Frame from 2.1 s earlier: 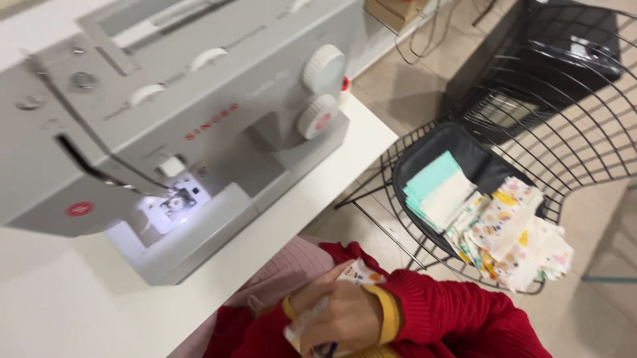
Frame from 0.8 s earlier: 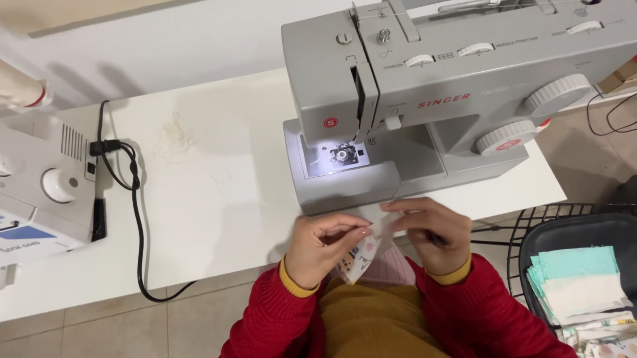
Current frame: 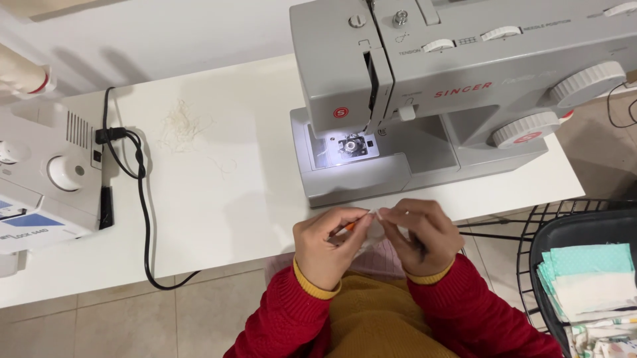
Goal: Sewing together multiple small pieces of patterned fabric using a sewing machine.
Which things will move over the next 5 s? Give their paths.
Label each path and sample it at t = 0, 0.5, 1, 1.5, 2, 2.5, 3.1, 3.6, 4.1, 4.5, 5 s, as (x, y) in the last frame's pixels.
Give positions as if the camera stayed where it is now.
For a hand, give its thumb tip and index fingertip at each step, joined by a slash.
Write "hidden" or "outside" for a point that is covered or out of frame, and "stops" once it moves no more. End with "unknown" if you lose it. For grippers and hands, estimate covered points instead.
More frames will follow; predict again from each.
patterned white fabric piece: (368, 229) (363, 224) (371, 234) (347, 209) (341, 194) (337, 192) (333, 193) (344, 198) (351, 197) (349, 192) (352, 188)
metal thread snips: (418, 245) (401, 256) (436, 253) (394, 185) (377, 187) (369, 177) (368, 176) (374, 172) (418, 165) hidden hidden
left hand: (368, 219)/(366, 213) (367, 219)/(367, 210) (355, 218)/(359, 211) (350, 167)/(351, 163) (316, 151)/(309, 144) (302, 141)/(304, 133) (251, 134)/(242, 115) (345, 175)/(346, 147) (351, 178)/(352, 146) (347, 175)/(345, 141) (350, 171)/(347, 138)
right hand: (384, 217)/(389, 210) (380, 225)/(376, 211) (392, 238)/(399, 216) (381, 172)/(373, 159) (373, 178)/(356, 162) (379, 164)/(349, 150) (372, 163)/(350, 149) (379, 166)/(364, 144) (413, 107)/(412, 124) (409, 106)/(408, 116) (407, 129)/(407, 129)

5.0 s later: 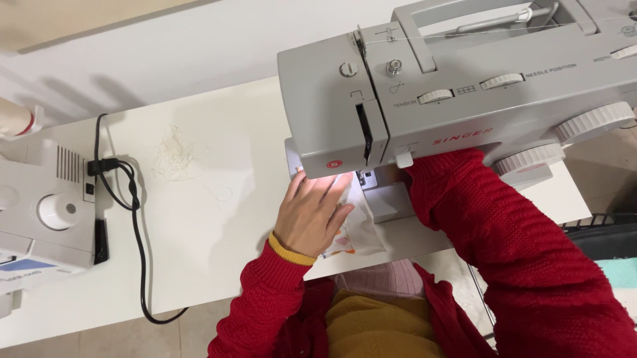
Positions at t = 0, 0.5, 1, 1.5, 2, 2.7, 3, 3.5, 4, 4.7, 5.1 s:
patterned white fabric piece: (354, 224) (356, 221) (339, 209) (339, 209) (346, 223) (349, 229) (348, 230) (344, 229) (344, 231) (341, 234) (339, 238)
metal thread snips: hidden hidden (433, 250) (406, 243) (416, 253) (436, 275) (426, 290) (409, 310) (405, 315) (428, 321) (417, 322)
left hand: (352, 206)/(348, 173) (350, 206)/(347, 172) (328, 280)/(330, 260) (344, 278)/(336, 266) (352, 268)/(323, 245) (379, 280)/(372, 262) (385, 279)/(375, 259) (375, 280)/(369, 266) (372, 280)/(367, 266) (368, 278)/(351, 251) (365, 278)/(349, 248)
right hand: (409, 149)/(409, 149) (396, 134)/(397, 127) (404, 244)/(405, 229) (387, 241)/(390, 230) (389, 265)/(397, 231) (403, 273)/(404, 270) (398, 280)/(409, 277) (397, 286)/(391, 278) (392, 286)/(387, 278) (402, 289)/(389, 280) (398, 292)/(382, 281)

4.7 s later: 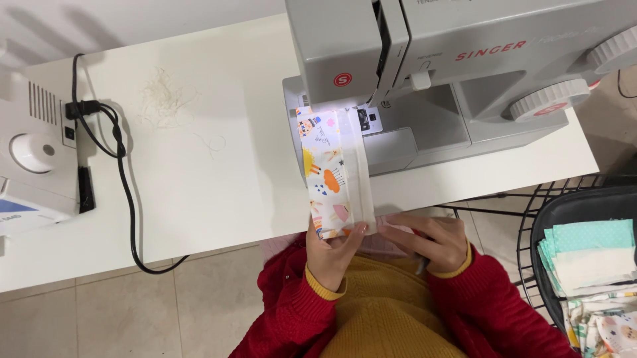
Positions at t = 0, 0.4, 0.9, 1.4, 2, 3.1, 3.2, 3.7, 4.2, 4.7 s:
patterned white fabric piece: (335, 173) (333, 176) (344, 175) (353, 163) (377, 180) (345, 177) (344, 178) (326, 165) (335, 175) (331, 172)
metal thread snips: (421, 265) (411, 264) (412, 275) (407, 274) (415, 282) (406, 272) (405, 272) (403, 269) hidden hidden
left hand: (361, 227)/(345, 200) (359, 226)/(343, 197) (341, 183)/(346, 161) (348, 187)/(357, 162) (357, 187)/(363, 157) (347, 156)/(335, 139) (346, 156)/(334, 140) (412, 170)/(424, 125) (414, 154)/(412, 159) (419, 155)/(413, 159)
right hand: (395, 236)/(384, 225) (392, 236)/(376, 225) (387, 242)/(381, 231) (390, 243)/(380, 235) (387, 248)/(387, 242) (381, 245)/(379, 234) (381, 244)/(378, 233) (387, 253)/(388, 246) (402, 285)/(401, 280) (394, 309)/(394, 302)

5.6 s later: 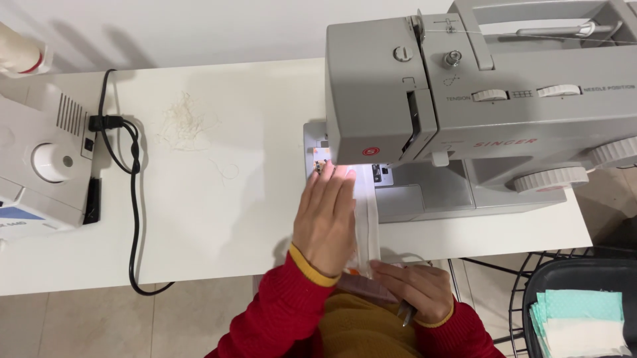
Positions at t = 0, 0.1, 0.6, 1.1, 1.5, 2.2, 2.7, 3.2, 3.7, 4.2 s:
patterned white fabric piece: (359, 214) (360, 211) (361, 203) (358, 193) (362, 188) (361, 180) (358, 178) (353, 175) (339, 168) (327, 158)
metal thread snips: (406, 312) (406, 311) (407, 295) (405, 282) (404, 279) (401, 261) (397, 243) (395, 221) (391, 207) (392, 216)
left hand: (349, 199)/(349, 176) (352, 198)/(352, 177) (355, 196)/(355, 167) (354, 187)/(351, 159) (355, 194)/(358, 168) (356, 188)/(355, 164) (351, 176)/(347, 165) (349, 170)/(343, 168) (338, 182)/(348, 172) (342, 200)/(354, 185)
right hand: (382, 282)/(380, 271) (382, 278)/(379, 270) (383, 266)/(380, 259) (380, 254)/(377, 247) (381, 249)/(377, 241) (382, 233)/(378, 225) (378, 219)/(374, 209) (376, 202)/(370, 193) (375, 197)/(370, 184) (394, 200)/(373, 187)

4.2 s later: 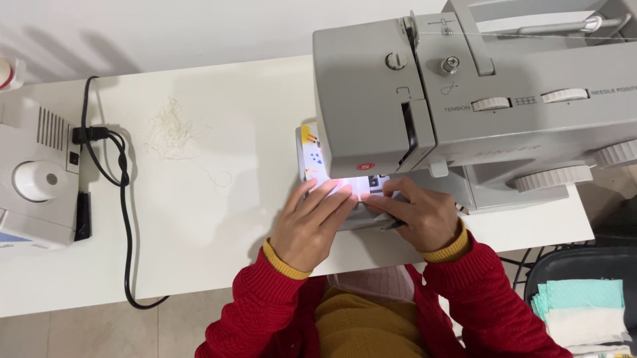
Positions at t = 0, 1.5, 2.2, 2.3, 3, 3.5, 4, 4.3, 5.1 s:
patterned white fabric piece: (320, 167) (309, 145) (310, 142) (309, 141) (309, 144) (313, 148) stops
metal thread snips: (390, 224) (461, 225) (453, 226) (453, 224) (456, 230) (456, 229) (455, 227) (459, 232) (445, 209)
left hand: (337, 211)/(350, 194) (333, 191)/(347, 169) (339, 189)/(346, 173) (336, 191)/(347, 171) (334, 194)/(346, 174) (334, 196)/(346, 172) (332, 197)/(345, 174) (332, 197)/(345, 174) (339, 189)/(333, 162)
right hand: (391, 206)/(370, 195) (434, 180)/(446, 171) (434, 174)/(435, 169) (436, 172)/(436, 168) (442, 177)/(439, 174) (441, 177)/(440, 171) (443, 179)/(439, 169) (449, 183)/(446, 170) (437, 165)/(433, 167)

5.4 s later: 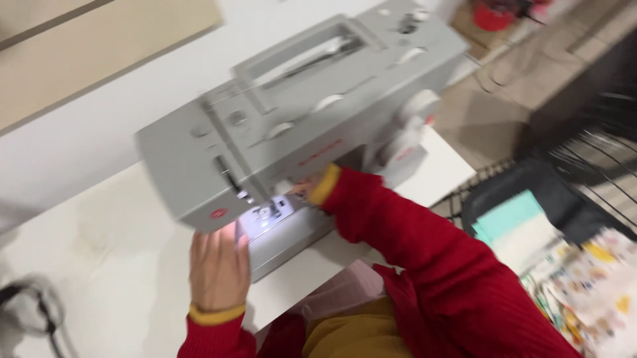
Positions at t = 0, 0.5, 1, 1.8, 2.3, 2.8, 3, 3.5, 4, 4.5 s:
patterned white fabric piece: (223, 219) (254, 231) (259, 244) (236, 285) (246, 294) (274, 252) (282, 241) (291, 227) stops
metal thread snips: (302, 197) (312, 197) (318, 185) (241, 241) (290, 241) (328, 199) (325, 187) (258, 269) (246, 265) (279, 259)
left hand: (245, 238)/(231, 217) (236, 235)/(220, 209) (252, 217)/(236, 205) (226, 259)/(226, 260) (249, 272)/(252, 271) (239, 274)/(238, 279) (235, 274)/(238, 280) (232, 279)/(234, 276) (236, 284)/(239, 281) (104, 255)/(94, 239)
right hand: (315, 154)/(318, 176) (312, 151)/(313, 166) (318, 196)/(316, 175) (245, 243)/(252, 237) (269, 262)/(263, 243) (317, 196)/(310, 187) (324, 185)/(320, 170) (257, 274)/(268, 257) (249, 272)/(264, 259) (277, 268)/(297, 255)

